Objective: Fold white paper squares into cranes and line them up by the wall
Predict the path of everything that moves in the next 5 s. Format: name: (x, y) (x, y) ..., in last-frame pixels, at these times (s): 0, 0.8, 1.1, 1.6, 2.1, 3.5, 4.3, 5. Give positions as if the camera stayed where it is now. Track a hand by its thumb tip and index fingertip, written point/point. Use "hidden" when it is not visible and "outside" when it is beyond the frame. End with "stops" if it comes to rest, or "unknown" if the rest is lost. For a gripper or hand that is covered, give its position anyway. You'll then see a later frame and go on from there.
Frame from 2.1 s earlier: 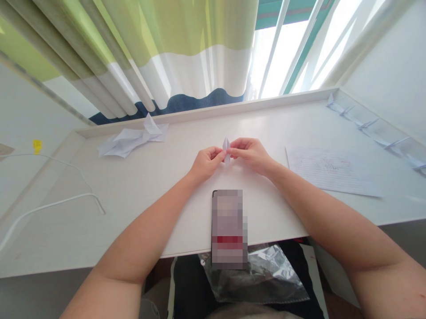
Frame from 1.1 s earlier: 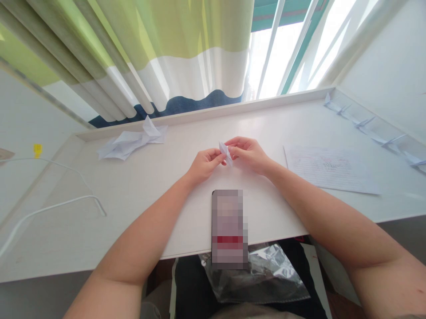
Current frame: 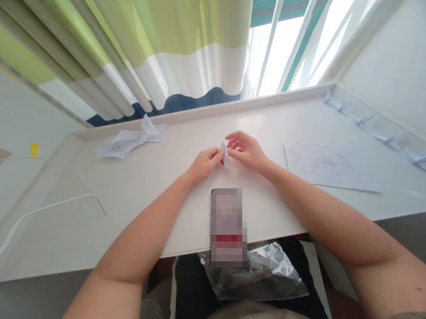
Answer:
left hand: (229, 150)/(224, 162) (226, 149)/(225, 158) (224, 146)/(225, 159) (227, 147)/(225, 160) (227, 154)/(225, 148) (226, 151)/(222, 152) (226, 151)/(223, 150) (227, 152)/(218, 149)
right hand: (227, 152)/(225, 142) (223, 149)/(223, 144) (222, 150)/(222, 145) (222, 153)/(225, 152) (230, 152)/(230, 154) (224, 149)/(224, 151) stops

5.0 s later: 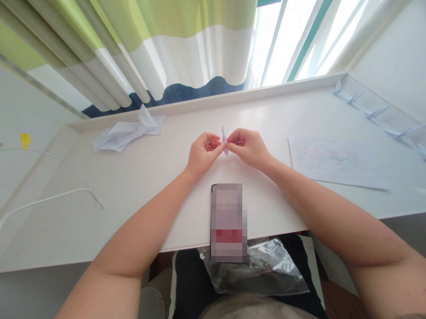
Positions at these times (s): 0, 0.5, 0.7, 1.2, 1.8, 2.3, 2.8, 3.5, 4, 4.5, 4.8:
white paper crane: (225, 142) (224, 136) (223, 135) (223, 137) (223, 135) (224, 132) (224, 131) (224, 135) (225, 135) (225, 140) (223, 141)
right hand: (224, 146)/(228, 144) (223, 143)/(229, 140) (224, 143)/(228, 143) (220, 142)/(223, 141) (222, 141)/(221, 141) (221, 139)/(226, 136) (221, 139)/(224, 140) (219, 142)/(224, 141) stops

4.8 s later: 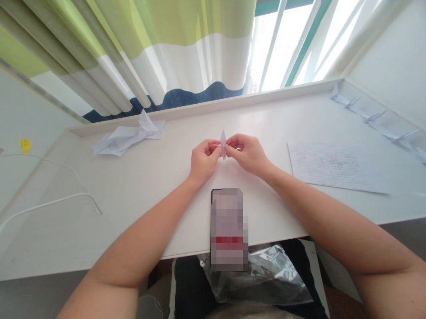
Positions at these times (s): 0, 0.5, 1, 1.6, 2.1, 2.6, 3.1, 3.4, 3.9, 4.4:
white paper crane: (223, 145) (226, 149) (225, 154) (224, 152) (226, 145) (220, 141) (224, 143) stops
left hand: (225, 147)/(221, 145) (227, 149)/(224, 146) (221, 151)/(223, 151) (226, 145)/(221, 147) (229, 146)/(218, 143) (227, 144)/(213, 137) (229, 145)/(226, 147) (230, 145)/(229, 148) stops
right hand: (223, 148)/(225, 148) (227, 150)/(225, 150) (226, 150)/(226, 151) (219, 147)/(225, 143) (221, 144)/(229, 145) (219, 148)/(226, 148) (224, 146)/(224, 138) (228, 143)/(224, 137) (226, 143)/(226, 142) (225, 143)/(227, 141)

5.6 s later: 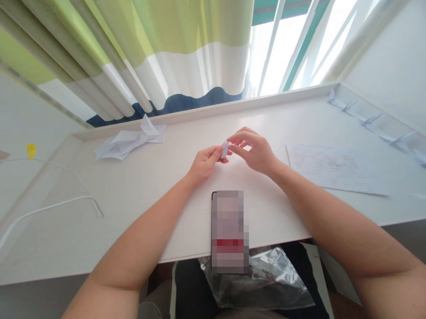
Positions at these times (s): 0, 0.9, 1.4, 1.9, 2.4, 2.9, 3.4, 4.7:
left hand: (225, 147)/(230, 154) (225, 144)/(228, 151) (229, 148)/(229, 148) (229, 147)/(228, 149) (232, 151)/(224, 138) (226, 152)/(224, 148) (221, 150)/(221, 149) (227, 149)/(224, 154)
right hand: (229, 146)/(226, 145) (227, 147)/(229, 151) (225, 145)/(231, 146) (228, 146)/(228, 144) (224, 149)/(226, 149) (225, 147)/(227, 148) (228, 148)/(228, 151) (222, 152)/(227, 150)

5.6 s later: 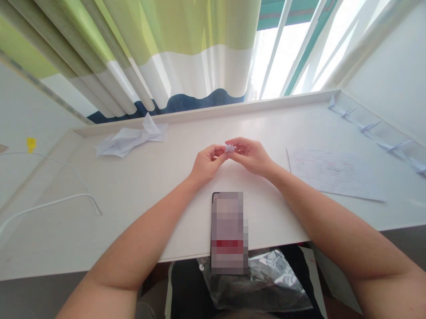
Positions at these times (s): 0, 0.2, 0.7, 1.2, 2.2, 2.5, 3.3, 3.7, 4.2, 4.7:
left hand: (233, 153)/(228, 152) (231, 151)/(226, 152) (230, 151)/(225, 152) (230, 151)/(226, 153) (229, 151)/(227, 148) (228, 150)/(228, 149) (226, 148)/(224, 150) (228, 148)/(223, 154) (227, 148)/(223, 150) (241, 147)/(233, 147)
right hand: (223, 154)/(224, 147) (224, 154)/(224, 151) (230, 141)/(226, 154) (228, 141)/(226, 151) (225, 152)/(226, 151) (225, 150)/(228, 150) (222, 155)/(227, 146) (224, 151)/(231, 157) (225, 146)/(227, 151) (238, 147)/(237, 154)

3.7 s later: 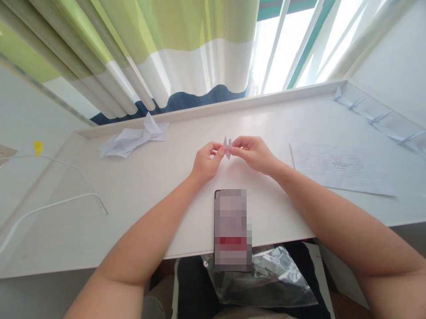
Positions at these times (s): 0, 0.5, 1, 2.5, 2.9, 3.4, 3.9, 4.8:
white paper crane: (228, 147) (229, 148) (237, 146) (339, 106) (332, 95) (323, 100) stops
folded white paper square: (162, 131) (162, 131) (162, 131) (162, 131) (162, 131) (162, 131) (162, 131) (168, 147)
left hand: (229, 146)/(225, 151) (228, 145)/(225, 148) (242, 143)/(235, 144) (327, 101)/(326, 99) (328, 99)/(327, 98) (317, 98)/(321, 93) (221, 126)/(221, 125) (160, 150)/(163, 140)
right hand: (225, 148)/(233, 154) (226, 143)/(229, 148) (239, 144)/(239, 151) (348, 100)/(337, 105) (338, 92)/(326, 96) (358, 77)/(343, 74) (242, 127)/(235, 127) (170, 157)/(170, 155)

